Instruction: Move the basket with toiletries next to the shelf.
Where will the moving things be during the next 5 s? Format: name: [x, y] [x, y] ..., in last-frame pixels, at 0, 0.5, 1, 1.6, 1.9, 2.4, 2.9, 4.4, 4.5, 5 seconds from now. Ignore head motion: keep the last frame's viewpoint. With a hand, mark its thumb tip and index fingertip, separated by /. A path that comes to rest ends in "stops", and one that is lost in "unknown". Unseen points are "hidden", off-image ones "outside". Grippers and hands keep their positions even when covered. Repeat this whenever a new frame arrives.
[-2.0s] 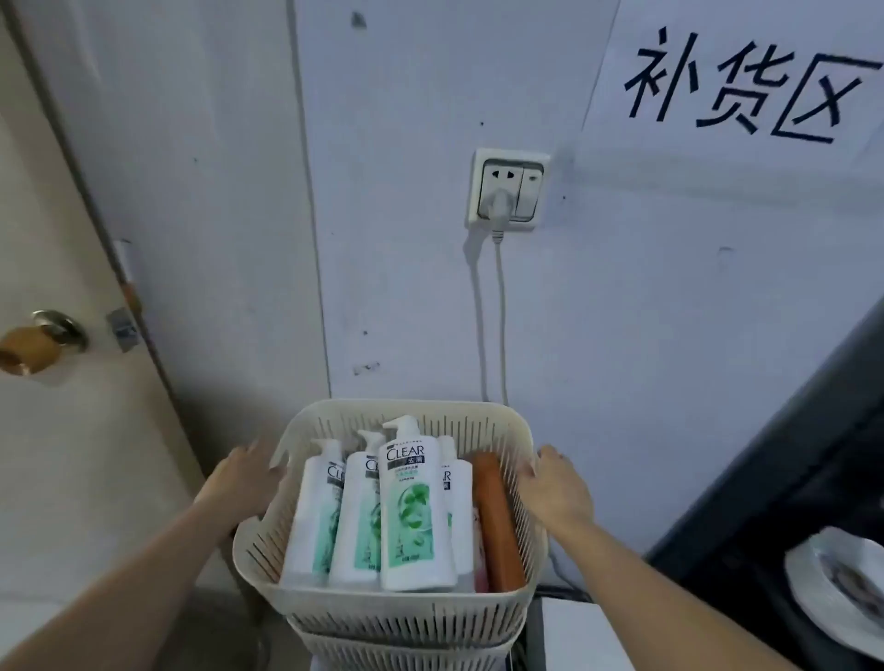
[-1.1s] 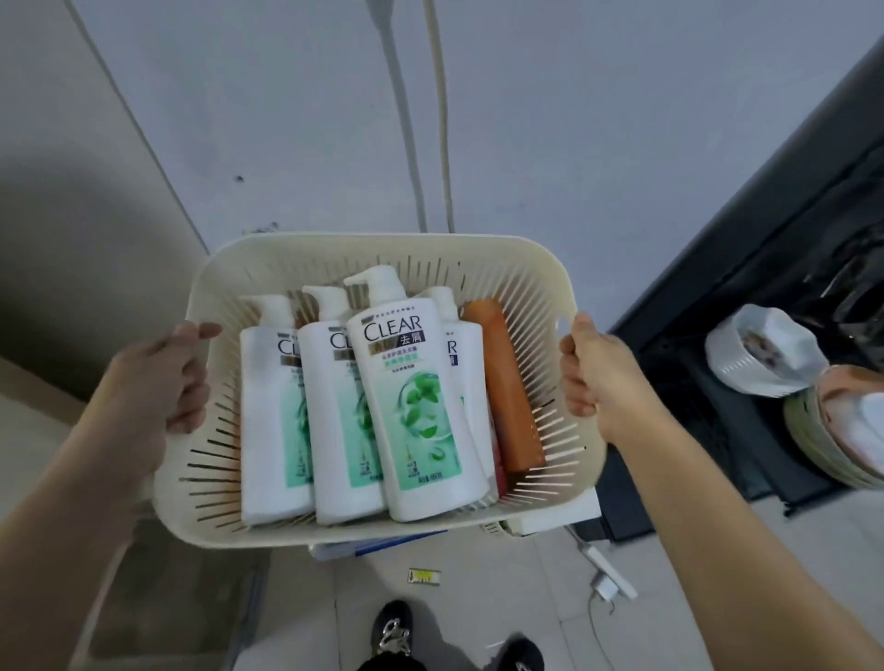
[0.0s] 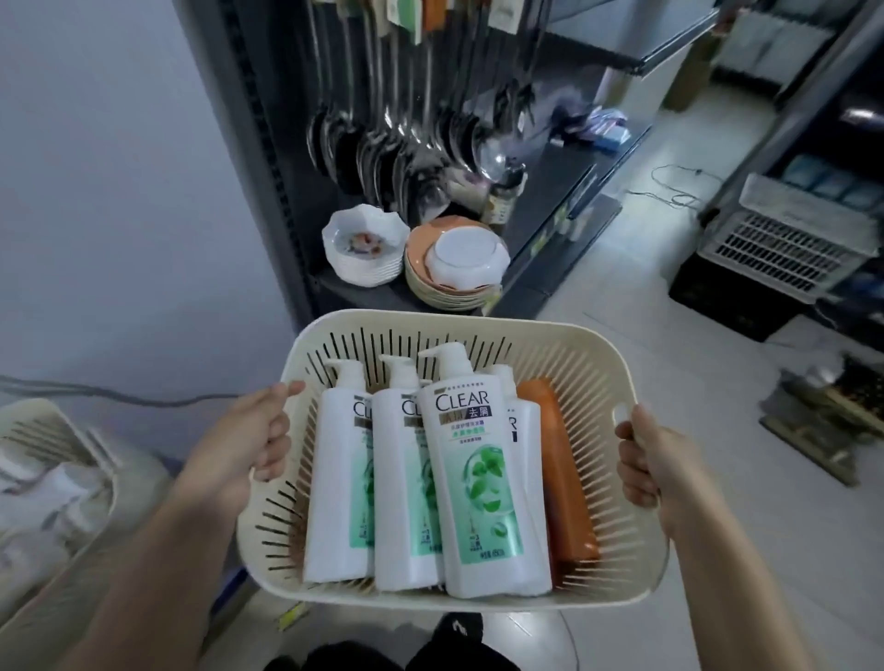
cream basket of CLEAR shampoo bottles: [456, 463] [638, 394] [727, 300] [817, 225] [828, 195] [853, 158] outside outside outside outside
left hand: [283, 384]/[306, 386] [526, 289]/[538, 296] [641, 213]/[651, 218] [738, 162]/[745, 168] [759, 144]/[765, 148] [798, 112]/[801, 120] [841, 105]/[845, 116] outside outside outside/[880, 132]
right hand: [636, 406]/[621, 438] [823, 404]/[805, 420] outside/[870, 325] outside outside outside outside outside outside outside

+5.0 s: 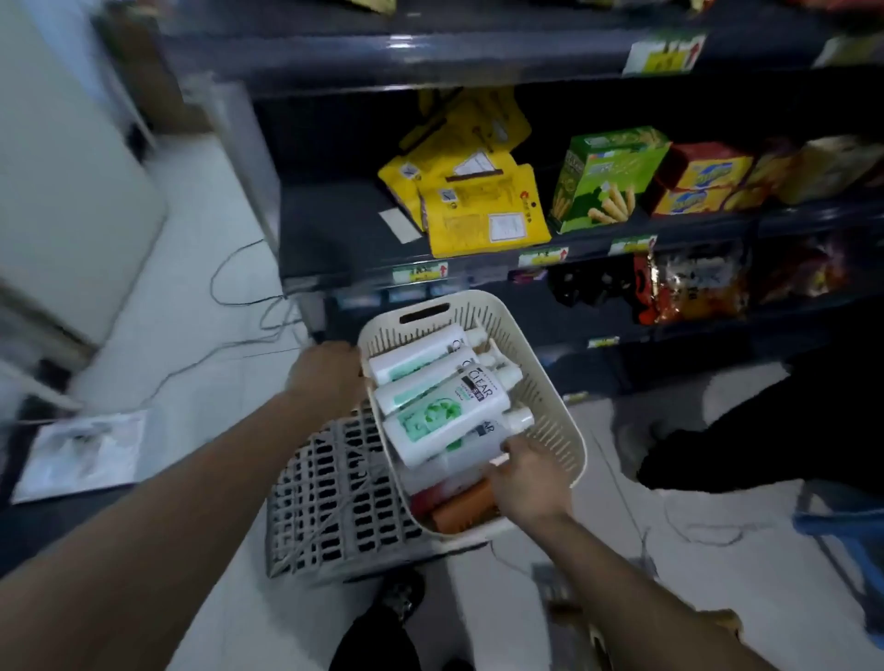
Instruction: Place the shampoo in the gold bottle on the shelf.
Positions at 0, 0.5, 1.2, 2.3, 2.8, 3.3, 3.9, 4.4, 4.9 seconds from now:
left hand: [367, 372]/[353, 361] outside unknown
right hand: [489, 459]/[499, 443] [282, 588]/[291, 552] unknown

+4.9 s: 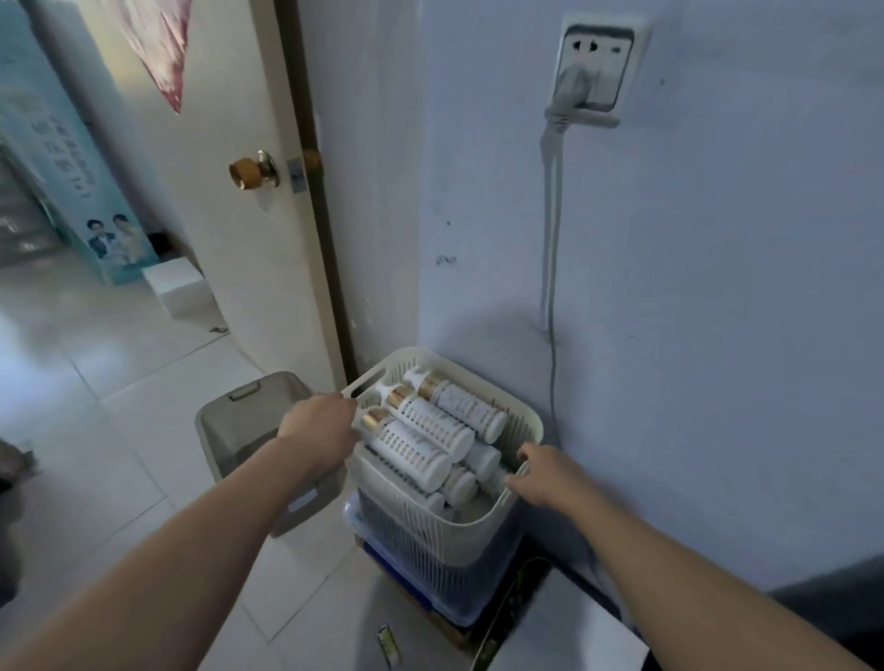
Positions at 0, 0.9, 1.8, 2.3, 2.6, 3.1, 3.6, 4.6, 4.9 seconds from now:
cream basket of gold-and-white bottles: [442, 457] [427, 444] [467, 569] outside outside hidden hidden hidden hidden
left hand: [359, 427]/[352, 420] [381, 374]/[376, 384] [418, 428]/[416, 450] [471, 567]/[464, 605] outside outside unknown
right hand: [503, 477]/[519, 462] [528, 461]/[513, 477] outside outside unknown

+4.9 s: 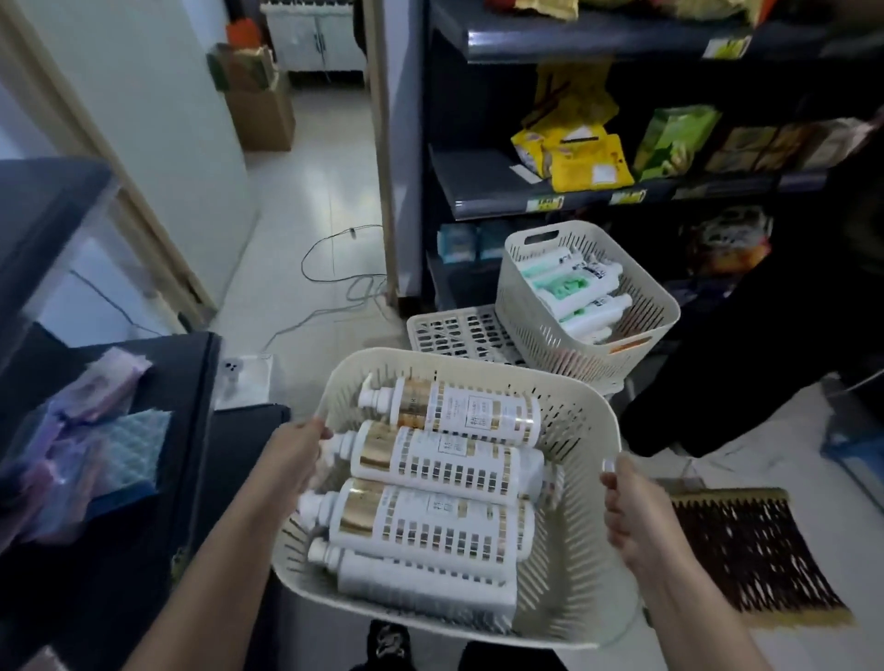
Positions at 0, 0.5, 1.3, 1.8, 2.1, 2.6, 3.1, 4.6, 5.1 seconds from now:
cream basket of gold-and-white bottles: [456, 498] [465, 345] [463, 293] [468, 300] [470, 293] [470, 293] [470, 293] [470, 293] hidden
gold-and-white pump shampoo bottle: [434, 462] [434, 462] [434, 462] [434, 462] [434, 462] [473, 283] [472, 259] [373, 195] [167, 104]
gold-and-white pump shampoo bottle: [464, 411] [464, 411] [464, 411] [464, 411] [464, 411] [504, 371] [497, 362] [407, 272] [243, 212]
left hand: [319, 418]/[331, 440] [393, 264]/[392, 294] [461, 236]/[449, 251] [458, 249]/[451, 252] [462, 260]/[459, 248] [492, 262]/[465, 280] [472, 265]/[453, 250] [357, 212]/[312, 184] [153, 114]/[43, 58]
right hand: [617, 459]/[598, 483] [579, 363]/[564, 372] [503, 354]/[497, 344] [502, 352]/[497, 365] [496, 299]/[507, 313] [498, 304]/[525, 294] [492, 282]/[498, 262] [399, 217]/[396, 180] [224, 151]/[202, 91]

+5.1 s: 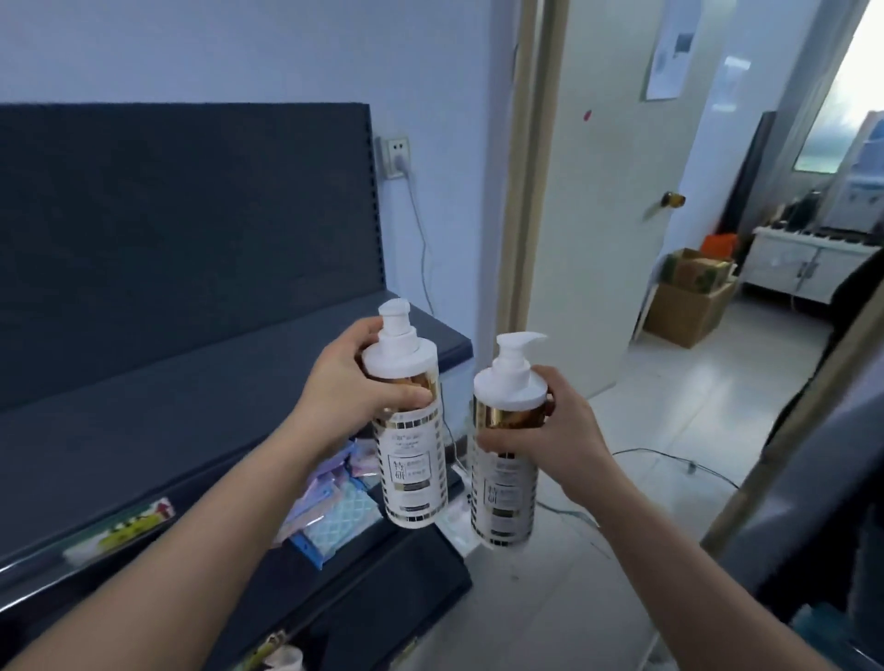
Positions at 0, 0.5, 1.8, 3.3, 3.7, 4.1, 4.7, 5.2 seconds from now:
gold-and-white pump shampoo bottle: [407, 432] [289, 309] [322, 264] stops
gold-and-white pump shampoo bottle: [506, 454] [406, 330] [362, 273] [354, 271] [352, 249] stops
left hand: [429, 403]/[403, 331] [310, 280]/[288, 220] [335, 248]/[303, 215] [332, 290]/[307, 272] [368, 327]/[354, 305] [504, 434]/[507, 398] outside outside
right hand: [480, 443]/[512, 379] [362, 312]/[394, 259] [354, 253]/[354, 221] [357, 278]/[368, 252] [426, 324]/[444, 303] [564, 470]/[593, 446] outside outside

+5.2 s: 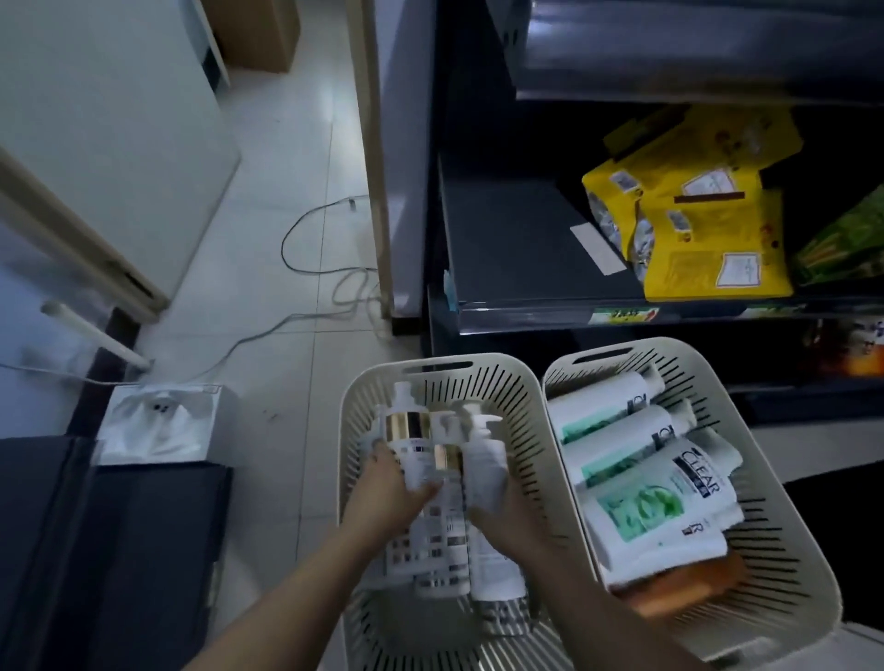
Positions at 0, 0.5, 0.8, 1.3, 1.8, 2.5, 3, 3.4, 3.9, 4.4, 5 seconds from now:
gold-and-white pump shampoo bottle: [412, 487] [413, 495] [402, 523] outside hidden hidden hidden hidden hidden hidden hidden
gold-and-white pump shampoo bottle: [492, 515] [492, 522] [487, 513] [259, 600] hidden hidden hidden hidden hidden hidden hidden
left hand: [448, 479]/[396, 445] [440, 482]/[424, 467] [422, 516]/[411, 480] outside/[68, 578] unknown
right hand: [464, 514]/[491, 478] [460, 506]/[483, 498] [480, 488]/[470, 491] [216, 581]/[234, 512] unknown

